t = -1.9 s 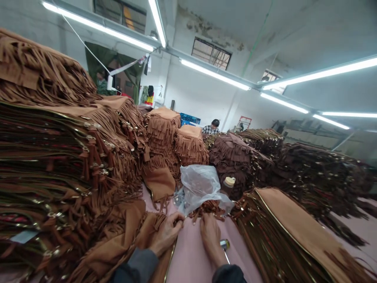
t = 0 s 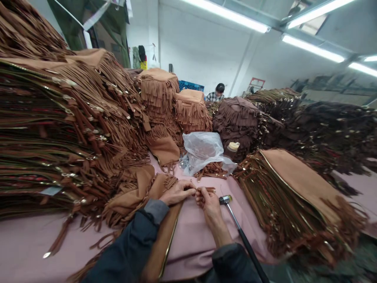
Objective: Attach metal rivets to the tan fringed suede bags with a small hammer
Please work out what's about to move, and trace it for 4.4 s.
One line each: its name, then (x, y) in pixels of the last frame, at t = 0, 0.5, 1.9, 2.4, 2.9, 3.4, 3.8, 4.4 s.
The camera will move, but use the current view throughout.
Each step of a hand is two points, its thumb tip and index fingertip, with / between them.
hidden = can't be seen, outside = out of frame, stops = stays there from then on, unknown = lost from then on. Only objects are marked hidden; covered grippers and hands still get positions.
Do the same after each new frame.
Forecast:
tan fringed suede bag: (166, 230) (166, 230) (171, 226) (171, 230) stops
small brown suede pull strip: (207, 189) (209, 189) (204, 189) (204, 191) (203, 190) (202, 190) (201, 190) (196, 188)
left hand: (196, 191)/(197, 193) (189, 185)/(186, 184) (196, 188)/(197, 187) (193, 189)/(197, 187) (194, 190)/(198, 188) (192, 191)/(197, 188) (194, 191)/(199, 189) (197, 192)/(200, 190)

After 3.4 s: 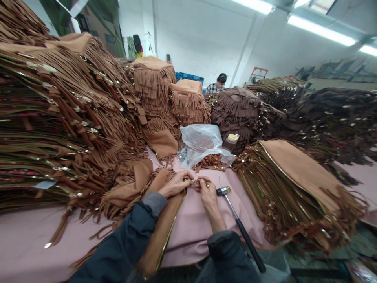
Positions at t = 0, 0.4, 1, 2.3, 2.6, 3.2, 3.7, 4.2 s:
tan fringed suede bag: (166, 220) (165, 220) (165, 221) (165, 225) (164, 224) (203, 221) hidden outside
small black-handled hammer: (237, 219) (237, 219) (237, 219) (220, 205) (223, 203) (224, 209) stops
small brown suede pull strip: (199, 182) (197, 182) (192, 180) (193, 186) (193, 185) (183, 170) (298, 93) hidden
left hand: (189, 184)/(194, 180) (191, 184)/(195, 181) (194, 184)/(196, 182) (193, 187)/(195, 185) (192, 186)/(193, 185) (192, 167)/(190, 164) (257, 158)/(254, 126) (225, 208)/(230, 201)
right hand: (201, 178)/(198, 178) (200, 179)/(196, 178) (198, 182)/(195, 180) (209, 191)/(205, 186) (214, 190)/(210, 186) (181, 230)/(190, 206) outside (307, 184)/(293, 175)

